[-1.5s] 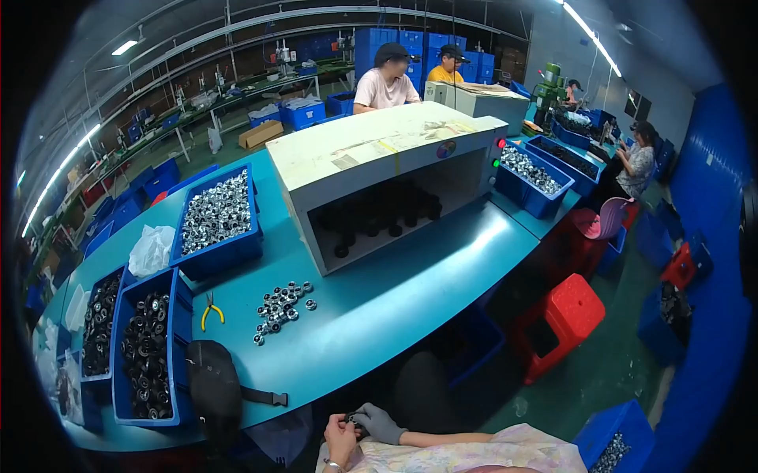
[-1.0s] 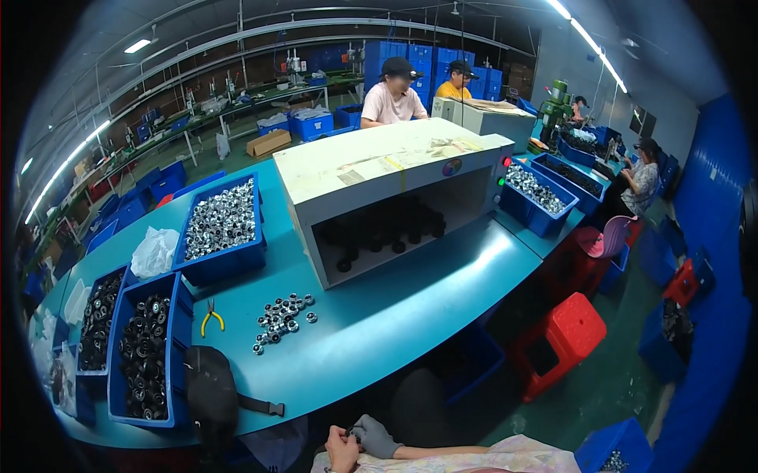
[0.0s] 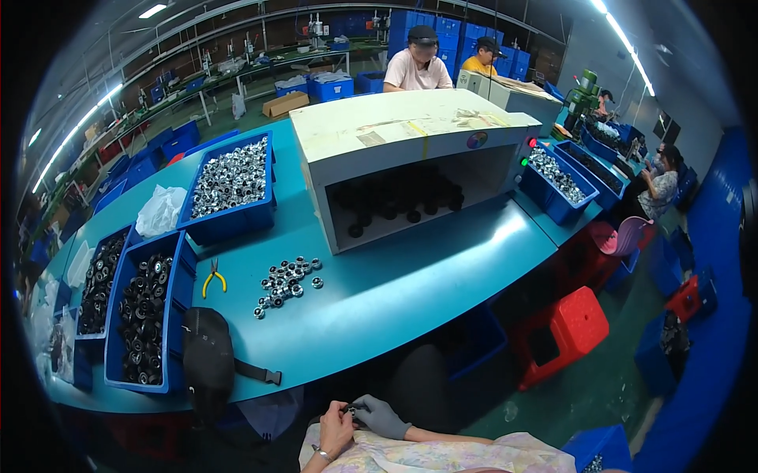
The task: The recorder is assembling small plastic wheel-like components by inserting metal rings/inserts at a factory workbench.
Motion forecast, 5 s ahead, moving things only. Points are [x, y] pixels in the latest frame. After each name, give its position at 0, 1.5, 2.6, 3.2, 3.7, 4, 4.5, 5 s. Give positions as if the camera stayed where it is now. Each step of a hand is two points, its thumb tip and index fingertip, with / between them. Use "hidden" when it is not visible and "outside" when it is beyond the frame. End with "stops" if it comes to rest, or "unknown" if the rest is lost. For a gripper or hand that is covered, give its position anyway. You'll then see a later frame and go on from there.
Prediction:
black wheel with chrome hub: [352, 412] [356, 382] [358, 395] [359, 394] [360, 403] [358, 405] [347, 398] [211, 365]
left hand: [349, 415]/[348, 411] [348, 388]/[349, 385] [347, 393]/[353, 395] [365, 409]/[341, 383] [371, 416]/[355, 390] [372, 417]/[355, 393] [359, 413]/[344, 388] [227, 371]/[200, 355]
right hand: [355, 411]/[354, 407] [363, 396]/[358, 368] [365, 389]/[358, 382] [375, 392]/[360, 383] [367, 398]/[358, 398] [359, 401]/[358, 403] [366, 386]/[351, 393] [366, 392]/[356, 399]

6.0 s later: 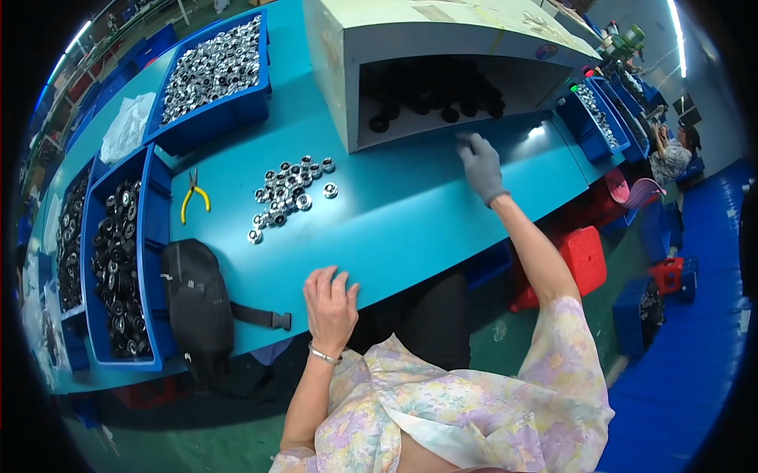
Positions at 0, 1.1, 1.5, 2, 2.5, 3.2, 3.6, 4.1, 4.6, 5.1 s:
black rubber tire: hidden [378, 301] [347, 324] [315, 308] [313, 311] [344, 332] [355, 333] [364, 330] stops
chrome wheel hub: [329, 190] [329, 190] [329, 190] [329, 190] [340, 279] [367, 328] [367, 337] [370, 341] [360, 329] [359, 334]
left hand: [353, 289]/[344, 277] [381, 306]/[371, 282] [333, 311]/[351, 319] [294, 301]/[320, 295] [294, 314]/[317, 288] [352, 346]/[340, 312] [364, 350]/[348, 319] [364, 342]/[363, 321] [359, 336]/[352, 313] [365, 338]/[343, 318]
right hand: [459, 150]/[458, 141] [383, 303]/[368, 308] [391, 285]/[378, 285] [337, 196]/[329, 181] [348, 277]/[337, 265] [374, 335]/[366, 312] [371, 344]/[369, 326] [375, 346]/[374, 335] [368, 333]/[359, 312] [370, 328]/[360, 317]

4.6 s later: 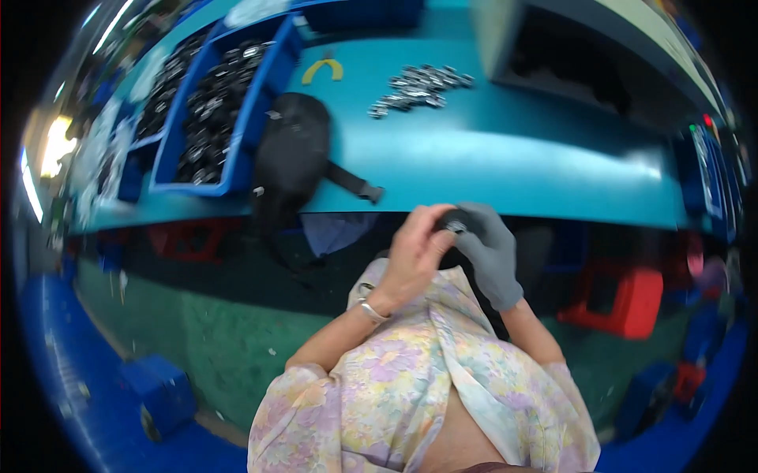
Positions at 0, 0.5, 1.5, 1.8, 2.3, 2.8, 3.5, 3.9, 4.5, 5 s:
black rubber tire: [456, 223] [453, 231] [447, 230] [447, 243] [450, 241] [439, 248] [429, 256] [462, 247] [455, 255] [452, 260]
chrome wheel hub: [456, 227] [455, 232] hidden hidden hidden hidden hidden [458, 251] [453, 256] [450, 261]
left hand: [450, 235]/[453, 212] [450, 245]/[442, 213] [445, 238]/[442, 222] [443, 251]/[440, 238] [446, 249]/[446, 233] [432, 253]/[436, 243] [423, 252]/[429, 244] [454, 246]/[459, 235] [451, 251]/[452, 242] [446, 261]/[452, 248]
right hand: [458, 238]/[460, 214] [459, 238]/[454, 224] [455, 233]/[452, 226] [450, 246]/[450, 243] [457, 241]/[453, 238] [446, 254]/[445, 251] [434, 258]/[440, 250] [467, 252]/[465, 241] [459, 260]/[458, 246] [446, 271]/[457, 243]

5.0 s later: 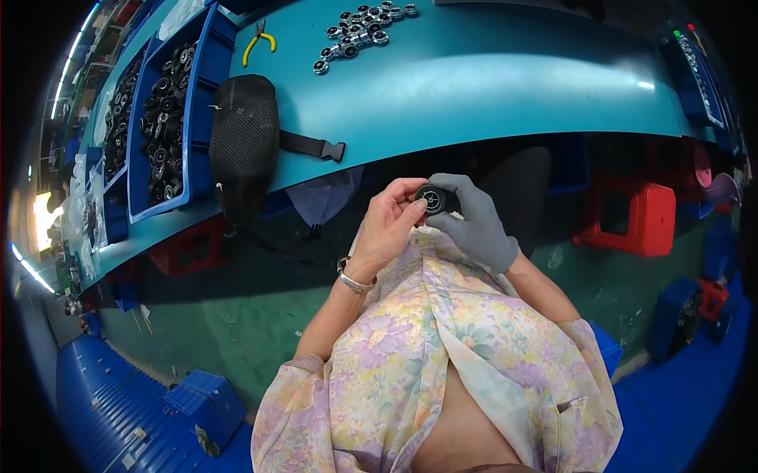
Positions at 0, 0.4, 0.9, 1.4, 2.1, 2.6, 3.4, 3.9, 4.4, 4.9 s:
black rubber tire: [434, 200] [429, 200] [432, 200] [427, 203] [424, 196] [429, 203] [425, 209] [424, 191] [403, 196] [401, 191]
chrome wheel hub: [432, 201] [432, 201] [432, 200] [427, 203] [423, 196] [429, 203] [423, 209] [424, 191] [402, 196] [402, 190]
left hand: [426, 203]/[431, 186] [423, 207]/[425, 190] [418, 196]/[424, 183] [416, 199]/[422, 187] [415, 197]/[417, 181] [417, 199]/[419, 181] [409, 200]/[418, 188] [408, 205]/[401, 171] [395, 192]/[399, 177] [399, 195]/[396, 172]
right hand: [430, 214]/[433, 180] [437, 203]/[437, 189] [427, 219]/[427, 183] [423, 220]/[426, 186] [433, 209]/[428, 179] [426, 226]/[425, 188] [424, 236]/[421, 188] [441, 176]/[410, 191] [416, 184]/[406, 189] [408, 180]/[405, 185]

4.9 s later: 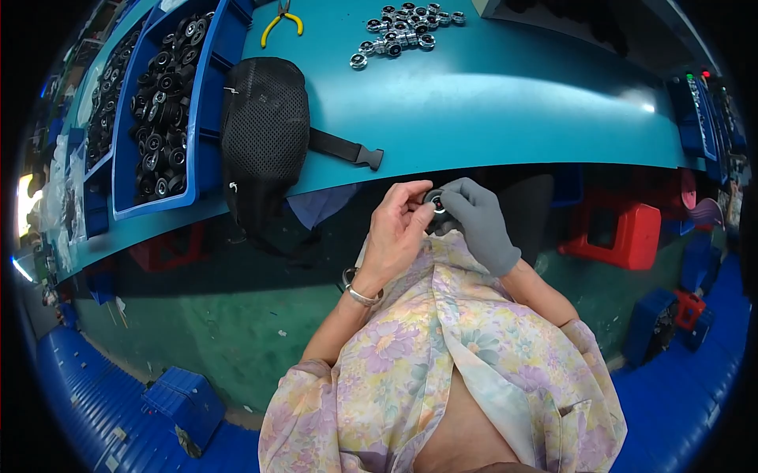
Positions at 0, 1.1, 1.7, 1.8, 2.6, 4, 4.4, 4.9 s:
black rubber tire: [436, 206] [456, 216] hidden hidden hidden hidden hidden hidden
chrome wheel hub: [437, 206] [457, 215] hidden hidden hidden hidden hidden hidden
black rubber tire: hidden hidden hidden hidden hidden [505, 127] [425, 177] [375, 171]
left hand: [434, 210]/[430, 186] [444, 228]/[448, 199] [422, 227]/[410, 207] [419, 225]/[407, 206] [456, 150]/[458, 131] [516, 150]/[511, 91] [440, 167]/[428, 165] [384, 174]/[388, 174]
right hand: [445, 196]/[439, 200] [442, 230]/[447, 198] [189, 54]/[197, 3] [199, 48]/[206, 1] [562, 66]/[561, 60] [497, 143]/[488, 126] [473, 124]/[458, 139] [366, 69]/[366, 54]

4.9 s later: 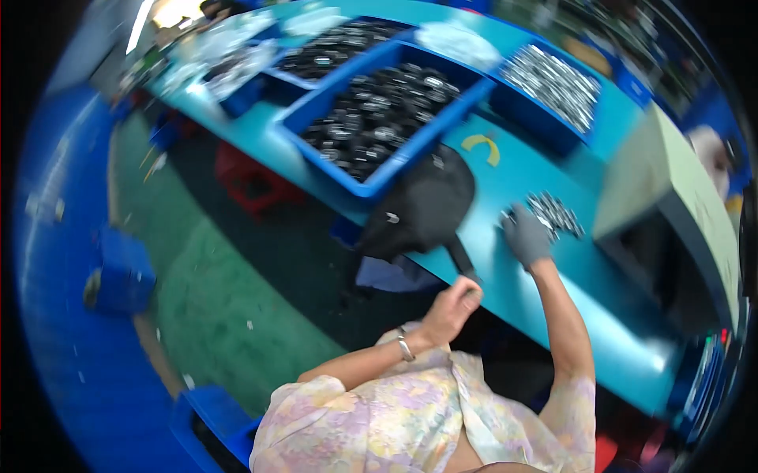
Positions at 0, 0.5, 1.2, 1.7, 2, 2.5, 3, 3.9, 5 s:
black rubber tire: [471, 290] [482, 299] [498, 313] [512, 326] [516, 332] [511, 335] [513, 347] [508, 332] [499, 358]
chrome wheel hub: [506, 219] [504, 246] [527, 314] [523, 337] [528, 342] [520, 343] [519, 353] [512, 337] [507, 361]
left hand: [478, 296]/[475, 297] [470, 280]/[479, 286] [499, 312]/[511, 299] [515, 337]/[524, 312] [516, 343]/[524, 320] [509, 344]/[515, 324] [501, 348]/[518, 332] [503, 331]/[506, 321] [501, 351]/[498, 353]
right hand: [505, 221]/[512, 211] [506, 250]/[510, 245] [526, 319]/[523, 303] [510, 342]/[525, 328] [512, 346]/[529, 337] [504, 352]/[523, 341] [503, 352]/[519, 345] [507, 340]/[514, 330] [486, 367]/[511, 345]

